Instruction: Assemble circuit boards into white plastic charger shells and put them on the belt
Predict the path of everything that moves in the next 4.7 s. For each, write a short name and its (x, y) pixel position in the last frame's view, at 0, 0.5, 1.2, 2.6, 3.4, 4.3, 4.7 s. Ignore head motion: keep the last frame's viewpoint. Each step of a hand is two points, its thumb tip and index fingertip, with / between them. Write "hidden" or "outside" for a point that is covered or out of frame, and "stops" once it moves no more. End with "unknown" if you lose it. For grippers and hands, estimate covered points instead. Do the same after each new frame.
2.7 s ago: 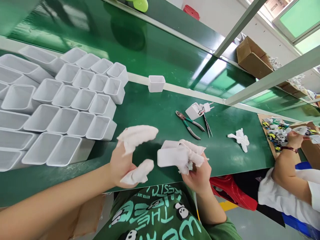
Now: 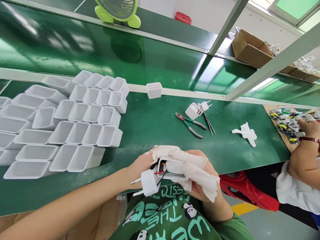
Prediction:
white charger shell with circuit board and wired plug: (171, 169) (169, 173) (169, 173) (177, 136) (200, 65) stops
white charger shell with circuit board and wired plug: (194, 111) (194, 111) (194, 111) (194, 111) (194, 111) (194, 112) (184, 143)
left hand: (168, 169)/(178, 157) (169, 173)/(176, 164) (168, 171)/(178, 159) (167, 155)/(170, 135) (157, 146)/(166, 131) (178, 138)/(186, 124) (175, 149)/(185, 131)
right hand: (176, 176)/(174, 156) (176, 181)/(175, 166) (175, 176)/(173, 160) (183, 139)/(178, 129) (220, 88)/(238, 64) (197, 117)/(205, 101) (193, 148)/(206, 131)

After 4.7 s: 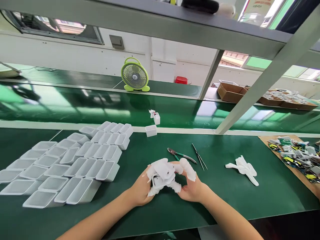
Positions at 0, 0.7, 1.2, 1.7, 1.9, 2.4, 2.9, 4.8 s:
white charger shell with circuit board and wired plug: (163, 176) (162, 174) (161, 172) (161, 168) (162, 167) (166, 170) (166, 169) hidden
left hand: (158, 183)/(164, 163) (160, 181)/(167, 163) (157, 178)/(164, 163) (156, 175)/(162, 164) (158, 172)/(163, 158) (161, 177)/(167, 162) (162, 171)/(165, 157) unknown
right hand: (170, 180)/(171, 162) (170, 179)/(171, 163) (170, 176)/(173, 159) (167, 178)/(158, 172) (169, 178)/(170, 164) (162, 179)/(164, 155) (161, 180)/(167, 155) unknown

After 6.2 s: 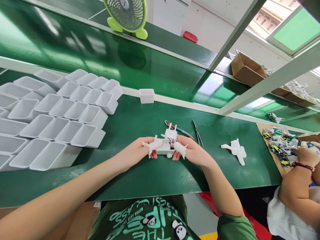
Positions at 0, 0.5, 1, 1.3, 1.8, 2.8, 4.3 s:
white charger shell with circuit board and wired plug: (165, 147) (164, 144) (161, 146) (160, 146) (161, 147) (161, 145) (165, 136)
left hand: (158, 149)/(160, 151) (152, 152)/(161, 150) (159, 150)/(164, 147) (162, 147)/(167, 145) (158, 140)/(164, 142) (159, 153)/(163, 139) (164, 138)/(165, 129)
right hand: (168, 145)/(168, 148) (165, 157)/(164, 142) (165, 155)/(167, 148) (166, 154)/(166, 145) (170, 152)/(168, 147) (171, 152)/(166, 145) (159, 145)/(163, 137)

